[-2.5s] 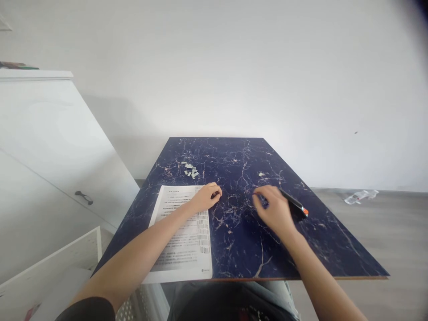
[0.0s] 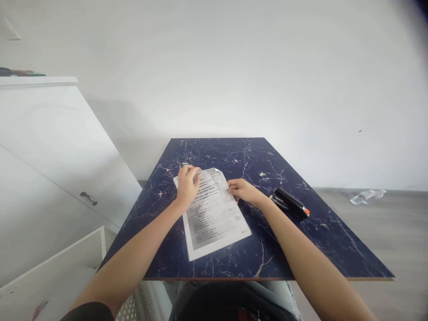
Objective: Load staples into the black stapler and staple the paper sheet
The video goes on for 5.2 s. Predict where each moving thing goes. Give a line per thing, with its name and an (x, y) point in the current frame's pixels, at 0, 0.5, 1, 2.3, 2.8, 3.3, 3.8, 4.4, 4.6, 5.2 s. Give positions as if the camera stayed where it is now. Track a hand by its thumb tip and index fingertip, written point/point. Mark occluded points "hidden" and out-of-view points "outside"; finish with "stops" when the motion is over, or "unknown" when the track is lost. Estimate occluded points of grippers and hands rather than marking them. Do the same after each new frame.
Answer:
printed paper sheets: (211, 210) (223, 169) (219, 168) (219, 173) (221, 175) stops
black stapler: (290, 203) (290, 203) (290, 203) (250, 187) (250, 188) (250, 190) (249, 190) (249, 190) (249, 190) (253, 193)
left hand: (200, 174)/(201, 170) (205, 175)/(199, 167) (204, 177)/(206, 167) (204, 181)/(207, 169) (207, 183)/(210, 171) stops
right hand: (226, 191)/(226, 192) (244, 168)/(241, 168) (246, 171)/(245, 170) (241, 194)/(240, 187) (240, 175)/(244, 183) (241, 177)/(242, 187) (239, 178)/(240, 186) (239, 179)/(240, 186) (238, 180)/(239, 186) (239, 186)/(238, 188)

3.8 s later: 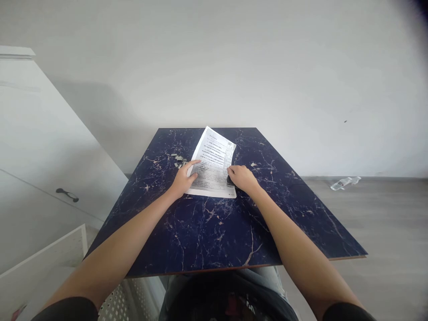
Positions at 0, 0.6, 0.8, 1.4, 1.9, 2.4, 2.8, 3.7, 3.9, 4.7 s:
printed paper sheets: (213, 165) (213, 165) (213, 165) (213, 165) (213, 165) (210, 162) (209, 163) (204, 158) stops
black stapler: (239, 181) (238, 181) (238, 181) (243, 184) (239, 181) (240, 181) (239, 180) (239, 179) (243, 178) (266, 180)
left hand: (199, 173)/(201, 162) (199, 173)/(202, 162) (199, 173)/(202, 162) (198, 174)/(202, 162) (197, 174)/(202, 162) (194, 172)/(198, 160) (195, 172)/(197, 160) (190, 168)/(191, 157) stops
right hand: (229, 169)/(231, 177) (229, 170)/(230, 177) (228, 171)/(229, 177) (229, 177)/(228, 179) (232, 168)/(231, 175) (234, 167)/(232, 175) (234, 167)/(232, 175) (232, 184)/(233, 180) (235, 182)/(236, 179) (254, 178)/(254, 174)

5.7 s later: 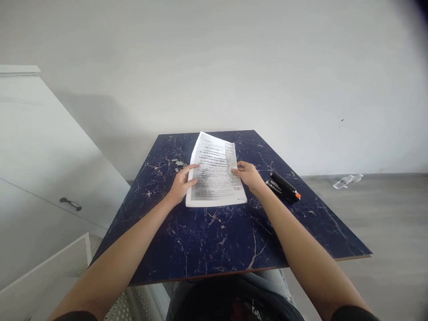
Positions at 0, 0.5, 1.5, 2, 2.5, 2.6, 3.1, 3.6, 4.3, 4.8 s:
printed paper sheets: (215, 171) (221, 203) (218, 206) (218, 206) (218, 206) (218, 206) (218, 206) (218, 206) (193, 230) (171, 227)
left hand: (198, 179)/(199, 166) (198, 181)/(202, 180) (204, 192)/(210, 193) (208, 193)/(211, 192) (208, 193)/(211, 191) (208, 193)/(211, 191) (207, 194)/(210, 192) (207, 194)/(210, 192) (200, 175)/(203, 174) (208, 174)/(210, 175)
right hand: (230, 170)/(233, 169) (234, 193)/(237, 190) (228, 204)/(234, 198) (229, 175)/(243, 179) (212, 191)/(217, 195) (211, 191)/(217, 195) (230, 177)/(240, 182) (231, 205)/(219, 187) (211, 221)/(198, 208) (192, 220)/(184, 207)

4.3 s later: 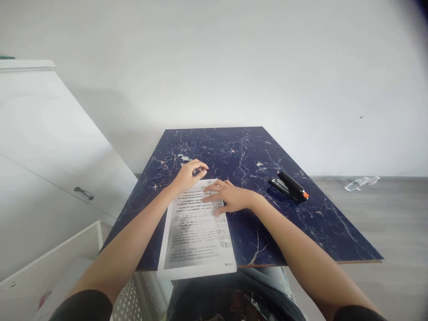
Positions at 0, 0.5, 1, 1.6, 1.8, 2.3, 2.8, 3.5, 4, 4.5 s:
printed paper sheets: (197, 223) (176, 219) (172, 217) stops
black stapler: (289, 186) (289, 186) (289, 186) (289, 186) (289, 186) (287, 185) (280, 180) (224, 177) stops
left hand: (206, 171)/(209, 170) (214, 169)/(216, 170) (215, 176)/(217, 177) (202, 171)/(204, 171) (209, 176)/(211, 177) (216, 185)/(217, 186) (217, 187)/(218, 188) (214, 185)/(214, 176) stops
right hand: (215, 216)/(202, 202) (196, 214)/(189, 201) (193, 219)/(184, 203) (208, 206)/(201, 201) (235, 169)/(238, 176) (274, 183)/(279, 176) (275, 179)/(276, 175) (223, 182)/(216, 172) (245, 157)/(239, 166) (237, 165)/(233, 174)

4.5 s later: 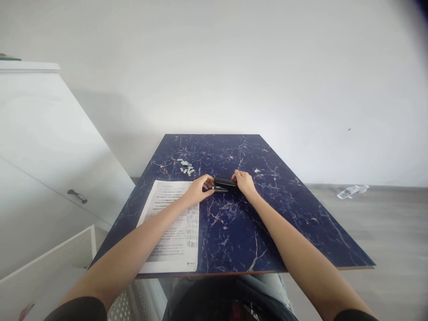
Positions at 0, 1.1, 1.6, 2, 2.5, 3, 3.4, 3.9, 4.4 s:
black stapler: (226, 185) (225, 185) (224, 186) (225, 186) (225, 186) (227, 177) stops
strip of silver staples: hidden hidden hidden (209, 187) (209, 187) (211, 169) hidden hidden hidden
left hand: (215, 191)/(215, 183) (211, 187)/(213, 181) (210, 186)/(211, 183) (207, 186)/(208, 180) (197, 169)/(203, 169) (193, 167)/(207, 169) stops
right hand: (236, 171)/(232, 180) (236, 170)/(233, 180) (219, 191)/(220, 183) (223, 192)/(222, 186) (224, 194)/(224, 187) (229, 183)/(228, 178) (233, 182)/(223, 171) (233, 179)/(221, 168) (233, 179)/(220, 166)

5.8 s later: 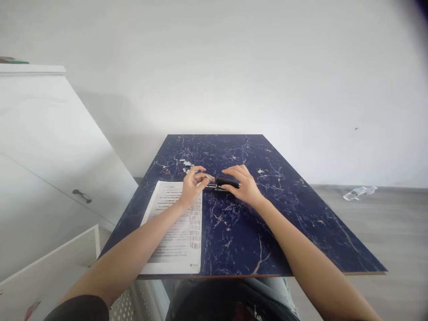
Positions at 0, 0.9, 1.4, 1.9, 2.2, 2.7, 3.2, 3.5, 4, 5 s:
strip of silver staples: (207, 176) (222, 180) (264, 172) stops
left hand: (210, 179)/(205, 171) (211, 183)/(211, 177) (202, 183)/(200, 188) (198, 179)/(200, 184) (198, 182)/(201, 182) (203, 183)/(204, 183) (203, 183)/(204, 182) (204, 183)/(205, 183) (210, 186)/(212, 182) (217, 197)/(223, 187)
right hand: (223, 185)/(222, 174) (226, 182)/(223, 176) (264, 171)/(269, 170) (261, 173)/(266, 172) (265, 165)/(268, 166) (236, 172)/(240, 181) (236, 175)/(239, 183) (238, 175)/(240, 182) (237, 174)/(236, 180) (232, 192)/(228, 178)

